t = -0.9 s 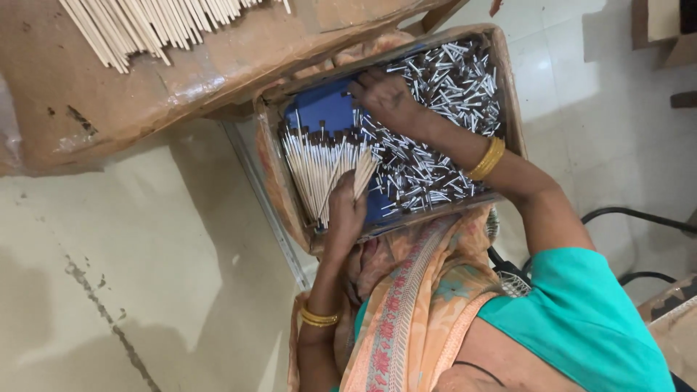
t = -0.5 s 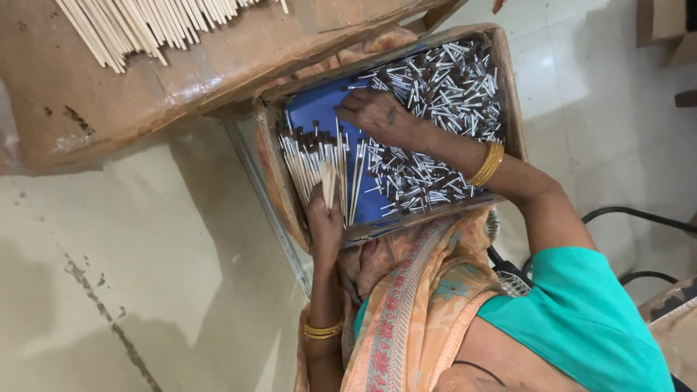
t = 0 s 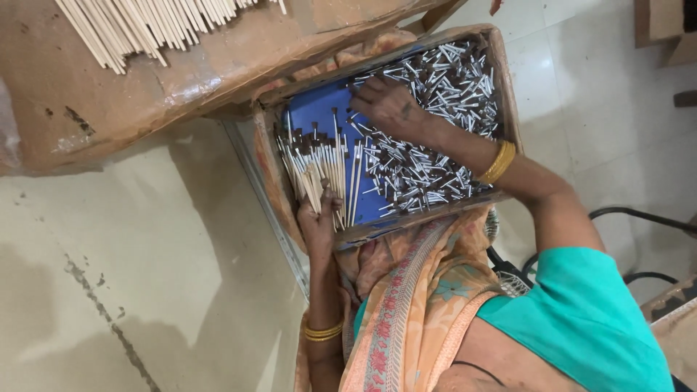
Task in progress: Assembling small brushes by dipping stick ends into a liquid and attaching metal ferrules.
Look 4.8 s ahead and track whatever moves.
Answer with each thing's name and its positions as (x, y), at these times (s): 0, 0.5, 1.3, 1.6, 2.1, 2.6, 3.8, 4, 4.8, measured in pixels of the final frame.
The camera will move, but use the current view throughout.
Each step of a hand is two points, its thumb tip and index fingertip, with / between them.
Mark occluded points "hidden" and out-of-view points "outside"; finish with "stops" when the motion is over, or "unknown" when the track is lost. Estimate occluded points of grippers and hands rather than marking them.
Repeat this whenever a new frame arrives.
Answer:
bundle of wooden sticks: (315, 192) (320, 186) (331, 191) (333, 190) (335, 193) (319, 187) (332, 189) (333, 187) (341, 196)
metal ferrule with brown bristles: hidden (356, 110) (370, 139) (375, 149) hidden hidden hidden hidden hidden
left hand: (327, 191)/(326, 180) (335, 185)/(341, 178) (355, 190)/(361, 176) (360, 195)/(363, 183) (337, 204)/(333, 190) (343, 186)/(343, 172) (364, 181)/(362, 167) (363, 185)/(364, 172) (372, 187)/(369, 179)
right hand: (370, 107)/(357, 101) (357, 120)/(357, 111) (374, 128)/(372, 130) (375, 139)/(375, 141) (355, 120)/(356, 116) (373, 90)/(365, 82) (401, 122)/(395, 124) (396, 117)/(393, 120) (382, 134)/(384, 134)

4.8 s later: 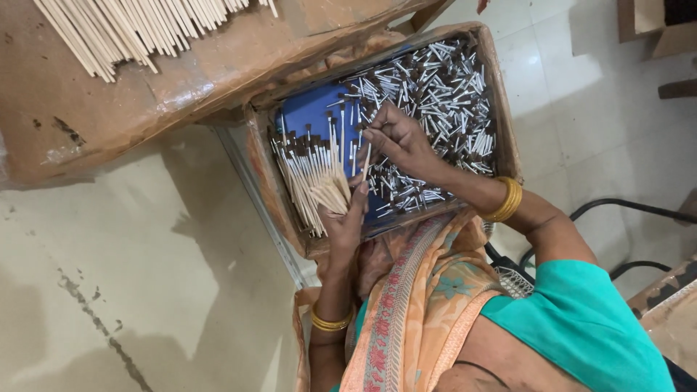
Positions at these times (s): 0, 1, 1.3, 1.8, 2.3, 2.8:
bundle of wooden sticks: (332, 196) (314, 195) (306, 188) (315, 188) (323, 193) (350, 193)
wooden stick: hidden hidden (332, 168) (345, 175) (353, 171) hidden
metal ferrule with brown bristles: hidden hidden (337, 134) (353, 143) (360, 147) hidden
left hand: (364, 186)/(360, 177) (330, 195)/(331, 186) (328, 186)/(329, 174) (336, 188)/(341, 178) (348, 189)/(348, 180) (350, 197)/(347, 177)
right hand: (371, 132)/(374, 132) (335, 106)/(329, 98) (340, 120)/(337, 123) (353, 128)/(352, 132) (359, 140)/(357, 144) (355, 141)/(358, 143)

